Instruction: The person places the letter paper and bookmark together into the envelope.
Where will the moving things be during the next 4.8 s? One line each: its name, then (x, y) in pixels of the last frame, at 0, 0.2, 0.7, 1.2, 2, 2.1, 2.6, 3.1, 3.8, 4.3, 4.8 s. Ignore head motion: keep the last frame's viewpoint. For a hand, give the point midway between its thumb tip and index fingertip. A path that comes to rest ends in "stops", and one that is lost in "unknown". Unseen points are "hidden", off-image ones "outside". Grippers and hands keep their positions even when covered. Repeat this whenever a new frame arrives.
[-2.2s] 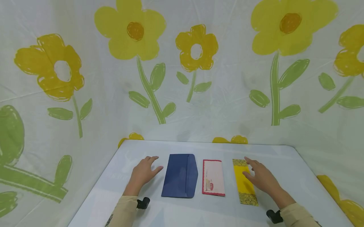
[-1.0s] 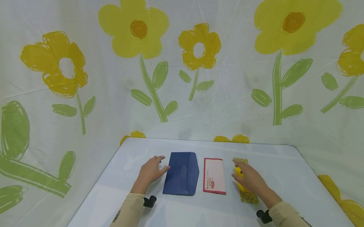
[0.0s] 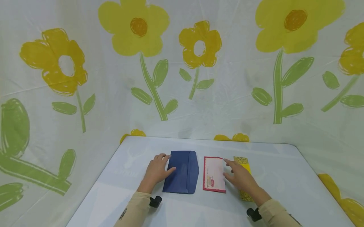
right hand: (223, 169) (221, 170) (216, 170) (212, 171) (207, 172) (207, 172) (205, 172) (203, 171) (201, 171) (199, 171) (197, 171)

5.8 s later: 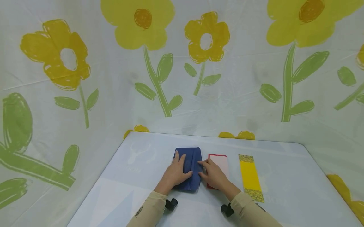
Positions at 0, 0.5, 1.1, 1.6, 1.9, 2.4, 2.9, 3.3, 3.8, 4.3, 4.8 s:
left hand: (187, 164) (187, 164) (190, 165) (193, 166) (192, 165) (191, 163) (190, 162) (189, 162) (188, 163) (190, 170) (187, 174)

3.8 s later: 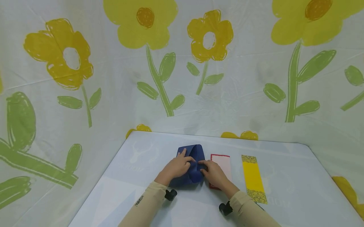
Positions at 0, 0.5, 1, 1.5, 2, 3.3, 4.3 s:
left hand: (190, 163) (192, 170) (189, 174) stops
right hand: (199, 168) (199, 167) (199, 167) (200, 167) (201, 167) (210, 164) (216, 165)

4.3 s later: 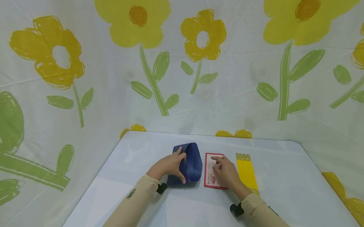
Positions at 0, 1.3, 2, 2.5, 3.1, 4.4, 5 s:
right hand: (211, 163) (218, 163) (220, 163) stops

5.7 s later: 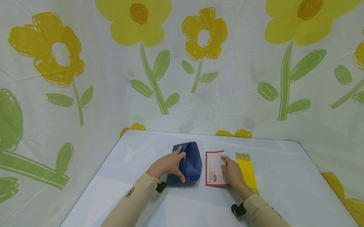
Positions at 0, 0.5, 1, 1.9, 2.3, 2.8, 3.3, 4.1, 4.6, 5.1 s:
red-bordered pink letter paper: (216, 169) (218, 167) (217, 166) (216, 165) (215, 165) (214, 163) (213, 162) (212, 162) (210, 162) (208, 162)
right hand: (221, 162) (223, 161) (223, 160) (221, 158) (221, 159) (220, 157) (219, 156) (217, 155) (215, 155) (213, 155)

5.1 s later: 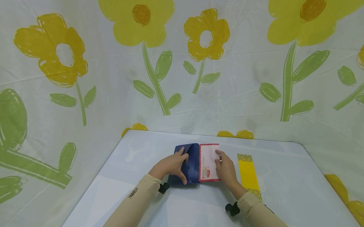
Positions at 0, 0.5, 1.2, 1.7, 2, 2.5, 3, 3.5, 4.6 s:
red-bordered pink letter paper: (210, 163) (208, 162) (205, 163) (203, 164) (201, 164) (200, 164) (198, 164) (198, 164) (194, 164)
right hand: (215, 156) (213, 156) (210, 157) (207, 157) (205, 158) (202, 160) (201, 160) (201, 158) (198, 158)

